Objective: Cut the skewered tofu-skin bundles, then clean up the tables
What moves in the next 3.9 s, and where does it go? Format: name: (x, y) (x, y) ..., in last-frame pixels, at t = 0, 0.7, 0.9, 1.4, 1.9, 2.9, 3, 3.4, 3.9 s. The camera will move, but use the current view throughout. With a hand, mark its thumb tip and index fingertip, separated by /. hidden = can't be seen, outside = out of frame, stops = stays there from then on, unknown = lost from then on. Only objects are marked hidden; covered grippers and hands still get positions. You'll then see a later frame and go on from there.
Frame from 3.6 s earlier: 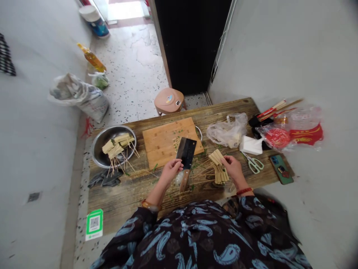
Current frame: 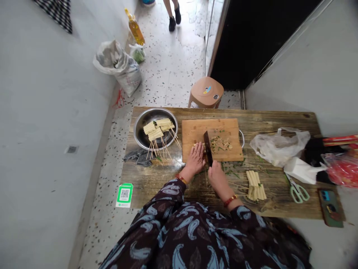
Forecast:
cleaver with wooden handle: (209, 151) (235, 159) (235, 161) (241, 162) (232, 163) (221, 158) (218, 156) (239, 151) (248, 163)
skewered tofu-skin bundle: (201, 148) (199, 149) (198, 149) (209, 161) (208, 158) (209, 157) (209, 157) (207, 158) (207, 160)
left hand: (204, 161)/(204, 147) (201, 166)/(201, 170) (204, 164)/(205, 167) (199, 160)/(201, 161) (207, 158)/(202, 147) unknown
right hand: (210, 168)/(210, 165) (237, 176)/(238, 177) (239, 178)/(239, 179) (247, 180)/(246, 179) (244, 181)/(239, 175) (234, 172)/(228, 167) (233, 172)/(227, 167) (249, 169)/(246, 168) (256, 182)/(252, 181)

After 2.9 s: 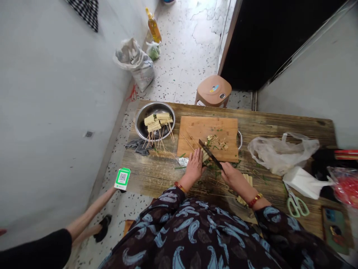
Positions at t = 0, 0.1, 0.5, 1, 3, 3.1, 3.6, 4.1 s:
cleaver with wooden handle: (211, 155) (209, 154) (231, 151) (238, 165) (224, 166) (237, 170) (299, 208) (298, 202)
skewered tofu-skin bundle: (203, 154) (204, 154) (201, 155) (201, 157) (142, 117) stops
skewered tofu-skin bundle: (247, 180) (247, 180) (247, 180) (247, 180) (247, 180) (247, 180) (250, 185) (242, 168)
right hand: (221, 171)/(216, 165) (220, 171)/(216, 165) (235, 170)/(234, 169) (241, 184)/(239, 182) (225, 186)/(223, 185) (238, 189)/(236, 190) (295, 225)/(288, 225) (295, 222)/(288, 221)

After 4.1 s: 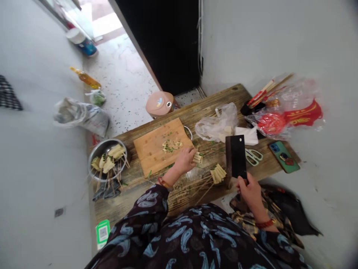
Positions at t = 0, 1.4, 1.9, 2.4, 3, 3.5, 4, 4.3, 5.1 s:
cleaver with wooden handle: (236, 160) (160, 158) (158, 159) (158, 158) (157, 155) (173, 151) (181, 156) (184, 155) (173, 159)
skewered tofu-skin bundle: (197, 158) (157, 157) (156, 158) (155, 158) (155, 156) (156, 159) (159, 161) (160, 165) (162, 163)
left hand: (194, 162)/(198, 151) (161, 167)/(154, 155) (159, 168)/(154, 155) (157, 167)/(153, 155) (157, 169)/(152, 157) (154, 172)/(151, 169) (150, 173)/(154, 171) (148, 163)/(152, 163) (168, 174)/(158, 162)
right hand: (238, 177)/(238, 178) (164, 169)/(166, 168) (163, 170)/(163, 168) (162, 170)/(164, 168) (161, 169)/(163, 166) (175, 165)/(178, 165) (184, 169)/(187, 170) (188, 169)/(191, 170) (181, 168)/(180, 166)

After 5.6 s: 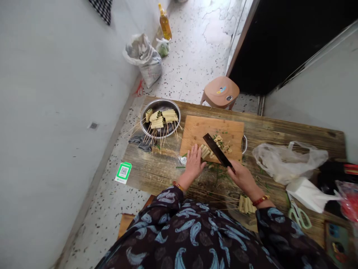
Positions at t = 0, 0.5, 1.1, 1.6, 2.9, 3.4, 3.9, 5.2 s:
cleaver with wooden handle: (218, 152) (220, 153) (224, 155) (222, 164) (213, 168) (210, 185) (229, 171) (214, 151)
left hand: (205, 162)/(201, 148) (201, 153)/(199, 151) (202, 151)/(200, 151) (203, 149)/(204, 151) (202, 149)/(202, 151) (201, 146)/(198, 148) (189, 160)/(190, 158) (207, 164)/(205, 145)
right hand: (229, 168)/(224, 162) (230, 169)/(225, 164) (232, 171)/(229, 170) (226, 180)/(226, 182) (215, 184)/(214, 185) (217, 202)/(214, 198) (233, 190)/(232, 192) (223, 168)/(218, 161)

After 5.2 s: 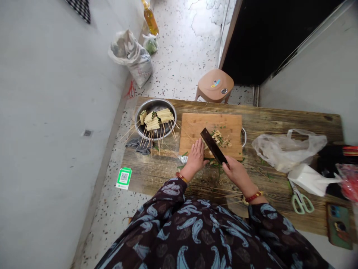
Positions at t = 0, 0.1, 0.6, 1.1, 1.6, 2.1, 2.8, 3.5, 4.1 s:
cleaver with wooden handle: (214, 148) (214, 148) (213, 147) (213, 147) (211, 147) (210, 142) (247, 164) (238, 165) (235, 163)
skewered tofu-skin bundle: (202, 145) (202, 145) (203, 145) (203, 145) (202, 145) (202, 144) (202, 147) (202, 152) (195, 147)
left hand: (208, 161)/(204, 143) (208, 161)/(204, 143) (208, 161)/(204, 143) (208, 161)/(204, 143) (208, 161)/(203, 143) (208, 161)/(204, 143) (197, 142)/(199, 141) (202, 161)/(198, 163) (193, 159)/(195, 160)
right hand: (224, 164)/(219, 158) (223, 164)/(218, 158) (222, 164)/(218, 160) (222, 163)/(218, 160) (220, 163)/(219, 159) (218, 157)/(216, 156) (250, 183)/(249, 185) (242, 183)/(241, 183) (236, 180)/(236, 181)

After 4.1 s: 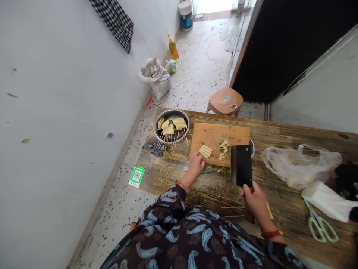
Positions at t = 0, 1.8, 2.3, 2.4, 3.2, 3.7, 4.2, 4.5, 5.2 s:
cleaver with wooden handle: (242, 169) (233, 166) (258, 177) (273, 185) (323, 219) (284, 186) (244, 157) (248, 157) (248, 157)
skewered tofu-skin bundle: (205, 152) hidden (165, 121) stops
skewered tofu-skin bundle: hidden (264, 205) (264, 205) (264, 205) (265, 204) (243, 158) (224, 145) (234, 145) (224, 153)
right hand: (243, 185)/(244, 187) (233, 181)/(231, 181) (257, 195)/(255, 197) (272, 203)/(269, 204) (319, 238)/(313, 240) (286, 206)/(283, 200) (245, 178)/(243, 171) (241, 165)/(235, 162) (236, 176)/(231, 175)

